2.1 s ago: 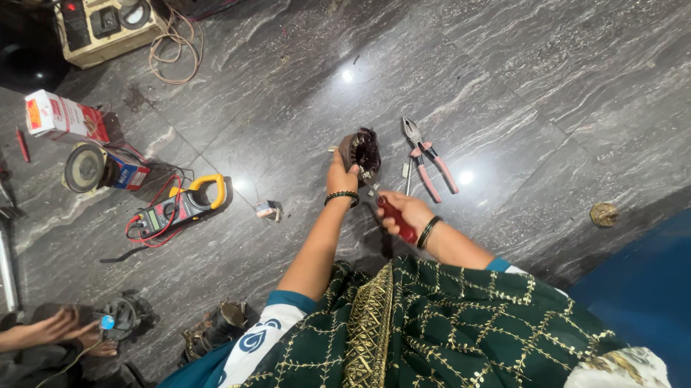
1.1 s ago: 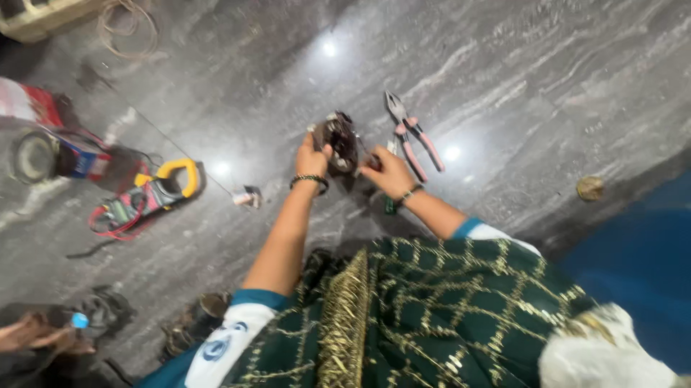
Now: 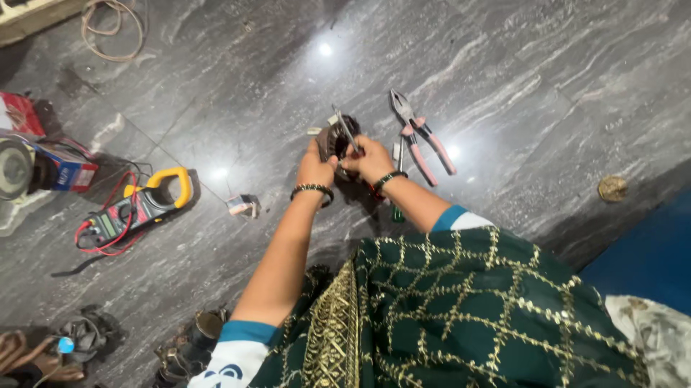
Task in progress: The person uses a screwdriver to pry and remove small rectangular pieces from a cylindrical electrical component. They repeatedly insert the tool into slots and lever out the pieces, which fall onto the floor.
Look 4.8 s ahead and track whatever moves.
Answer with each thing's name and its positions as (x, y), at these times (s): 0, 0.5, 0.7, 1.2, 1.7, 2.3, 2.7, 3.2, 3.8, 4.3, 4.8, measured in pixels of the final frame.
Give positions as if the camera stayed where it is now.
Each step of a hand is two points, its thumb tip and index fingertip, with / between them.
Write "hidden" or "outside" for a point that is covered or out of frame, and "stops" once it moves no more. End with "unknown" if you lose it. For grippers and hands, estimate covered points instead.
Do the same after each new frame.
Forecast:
cylindrical motor stator with dark windings: (339, 143) (341, 147) (341, 146) (341, 145) (339, 143) (338, 146) (335, 144) (338, 141) (339, 142) (338, 140) (352, 139)
red-handled screwdriver: (355, 147) (358, 131) (365, 133) (369, 150) (352, 142) (361, 142) (353, 155) (344, 153) (344, 156) (354, 151) (362, 155)
left hand: (335, 156)/(312, 134) (337, 159)/(319, 136) (336, 160)/(315, 136) (333, 157)/(314, 136) (333, 160)/(309, 139) (334, 159)/(313, 137) (324, 160)/(321, 144) (326, 163)/(325, 152) (333, 163)/(333, 153) (317, 149)/(312, 145) (345, 142)/(327, 118)
right hand: (339, 162)/(346, 152) (345, 154)/(351, 143) (351, 153)/(357, 143) (364, 163)/(366, 154) (339, 157)/(349, 147) (340, 156)/(352, 142) (336, 168)/(346, 142) (335, 171)/(347, 134) (337, 176)/(344, 142) (338, 170)/(352, 153) (350, 174)/(356, 163)

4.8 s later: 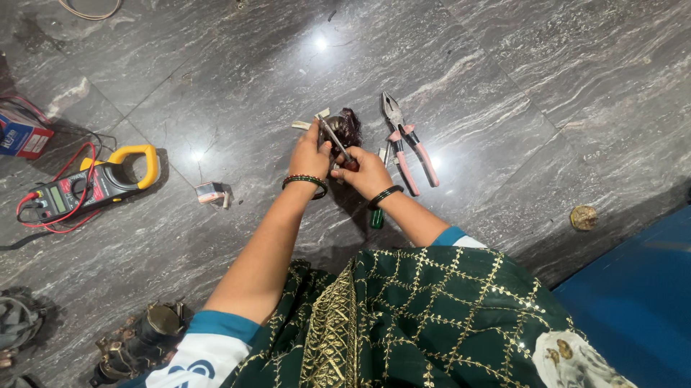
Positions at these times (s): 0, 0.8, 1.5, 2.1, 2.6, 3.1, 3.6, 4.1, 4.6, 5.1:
red-handled screwdriver: (347, 155) (346, 156) (348, 157) (370, 191) (372, 199) (360, 193) (359, 196) (361, 206) (359, 210) (356, 202)
left hand: (330, 140)/(315, 112) (328, 150)/(316, 126) (329, 148)/(319, 125) (340, 136)/(323, 116) (335, 132)/(321, 116) (334, 130)/(320, 117) (331, 130)/(317, 118) (328, 130)/(313, 120) (325, 130)/(310, 119) (323, 130)/(307, 123)
right hand: (332, 174)/(339, 163) (333, 172)/(336, 160) (338, 172)/(344, 151) (373, 207)/(374, 187) (378, 213)/(378, 198) (377, 225)/(367, 194) (375, 224)/(366, 194) (359, 209)/(355, 195) (362, 202)/(356, 190) (357, 210)/(355, 194)

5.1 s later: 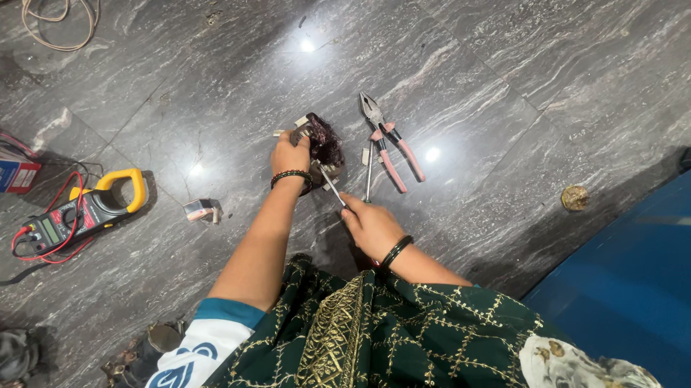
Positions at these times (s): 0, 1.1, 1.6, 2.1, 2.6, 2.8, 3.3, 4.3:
cylindrical motor stator with dark windings: (318, 150) (318, 151) (318, 151) (326, 158) stops
red-handled screwdriver: (343, 205) (341, 206) (339, 203) (351, 207) (350, 208) (348, 197) (358, 184) (358, 192)
left hand: (306, 136)/(291, 130) (306, 139)/(291, 132) (307, 142)/(292, 132) (315, 147)/(302, 139) (315, 148)/(300, 139) (317, 148)/(304, 138) (324, 151)/(312, 135) (318, 147)/(304, 134)
right hand: (344, 213)/(342, 197) (344, 214)/(341, 192) (341, 212)/(340, 192) (351, 213)/(346, 193) (352, 218)/(346, 198) (369, 218)/(353, 196) (359, 182)/(345, 180) (376, 208)/(364, 194)

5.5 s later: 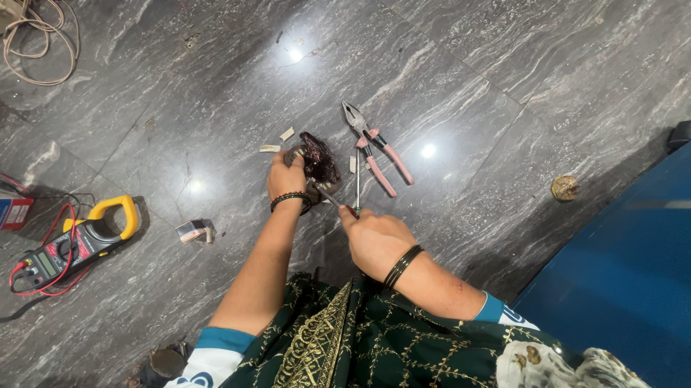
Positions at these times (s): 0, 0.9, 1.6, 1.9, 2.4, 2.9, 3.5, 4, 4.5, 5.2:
cylindrical motor stator with dark windings: (312, 167) (313, 168) (316, 169) (313, 169) (314, 173) (317, 173) (319, 174) (320, 176) (320, 177) (327, 178)
red-handled screwdriver: (341, 208) (342, 212) (344, 196) (343, 192) (345, 201) (349, 192) (346, 200) (338, 201) (356, 196) (333, 192)
left hand: (299, 157)/(284, 151) (299, 158)/(285, 155) (302, 161)/(285, 155) (298, 159)/(283, 157) (305, 162)/(291, 150) (307, 161)/(295, 148) (310, 163)/(298, 148) (314, 164)/(304, 146) (316, 167)/(305, 148) (325, 172)/(315, 150)
right hand: (362, 235)/(347, 206) (359, 241)/(345, 208) (353, 222)/(346, 192) (356, 216)/(349, 197) (360, 219)/(349, 201) (368, 211)/(355, 199) (363, 214)/(350, 202) (352, 213)/(337, 200) (371, 210)/(354, 196) (343, 207)/(327, 194)

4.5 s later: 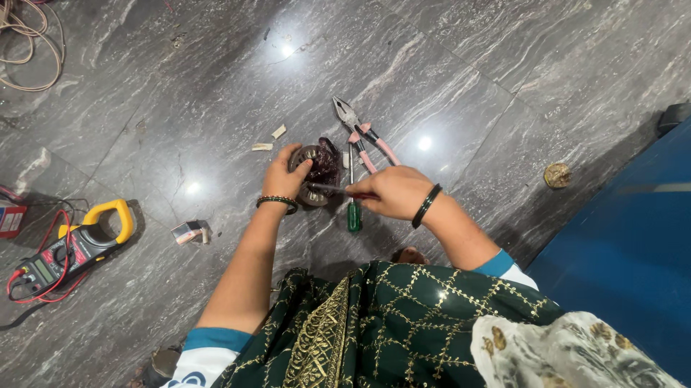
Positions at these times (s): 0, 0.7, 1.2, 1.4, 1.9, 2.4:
red-handled screwdriver: (350, 192) (327, 188) (333, 193) (338, 192) (333, 197) (339, 191)
left hand: (310, 163)/(298, 145) (318, 169)/(308, 147) (310, 184)/(286, 168) (310, 193)/(294, 176) (296, 183)/(285, 171) (293, 184)/(284, 172)
right hand: (365, 204)/(348, 192) (337, 203)/(321, 191) (337, 202)/(329, 187) (351, 204)/(343, 190) (345, 212)/(338, 198) (353, 205)/(345, 192)

